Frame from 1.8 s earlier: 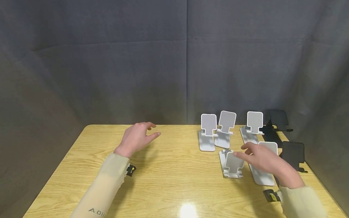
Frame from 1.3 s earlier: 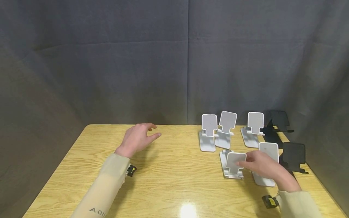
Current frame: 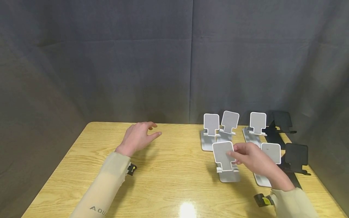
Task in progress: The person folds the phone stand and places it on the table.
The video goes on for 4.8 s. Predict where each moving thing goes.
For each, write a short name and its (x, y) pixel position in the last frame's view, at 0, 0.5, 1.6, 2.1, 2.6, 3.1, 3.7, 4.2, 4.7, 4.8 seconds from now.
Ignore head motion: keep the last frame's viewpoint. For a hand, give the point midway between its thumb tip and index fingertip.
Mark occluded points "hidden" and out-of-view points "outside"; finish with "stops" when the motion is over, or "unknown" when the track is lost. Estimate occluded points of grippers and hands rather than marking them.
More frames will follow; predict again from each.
white folding phone stand: (226, 162) (216, 159) (193, 136) (188, 129) (181, 127) (178, 128) (182, 126) stops
left hand: (161, 129) (160, 130) (167, 133) (173, 134) (180, 135) (184, 136) stops
right hand: (228, 154) (219, 150) (197, 129) (192, 121) (187, 119) (183, 122) (186, 120) (184, 118) stops

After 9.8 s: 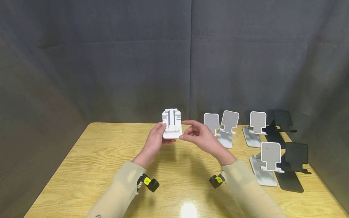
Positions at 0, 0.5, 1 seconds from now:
white folding phone stand: (172, 124) (154, 121) (134, 125)
left hand: (169, 124) (152, 122) (133, 125)
right hand: (182, 129) (185, 130) (194, 128)

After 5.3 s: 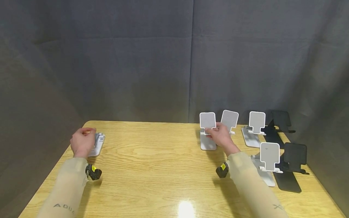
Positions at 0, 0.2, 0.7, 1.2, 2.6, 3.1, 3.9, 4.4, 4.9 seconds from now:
white folding phone stand: (208, 131) (207, 131) (206, 132) (202, 130) (191, 123) (188, 123) (184, 124) stops
left hand: (98, 128) (105, 125) (120, 124) (130, 125) (148, 129) (158, 131) (177, 135) (184, 137) (186, 138)
right hand: (207, 127) (207, 127) (207, 127) (204, 124) (193, 115) (191, 116) (188, 117) stops

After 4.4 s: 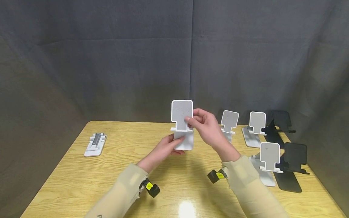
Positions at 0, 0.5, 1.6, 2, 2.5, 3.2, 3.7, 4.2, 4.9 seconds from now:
white folding phone stand: (183, 125) (183, 124) (185, 125) (186, 125) (187, 126) (188, 128) stops
left hand: (185, 137) (187, 138) (188, 139) (189, 139) (189, 140) (191, 142) stops
right hand: (186, 117) (186, 119) (187, 118) (188, 118) (188, 118) (189, 119) (190, 118) (196, 112) (197, 111)

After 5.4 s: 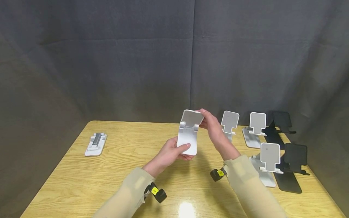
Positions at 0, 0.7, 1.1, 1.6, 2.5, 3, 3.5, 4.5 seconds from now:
white folding phone stand: (189, 131) (184, 133) (182, 132) (183, 130) (181, 129) stops
left hand: (191, 142) (187, 137) (186, 135) (183, 133) (179, 127) (179, 128) stops
right hand: (197, 112) (192, 117) (192, 121) (190, 125) (188, 128) (188, 129) (187, 131) (186, 132)

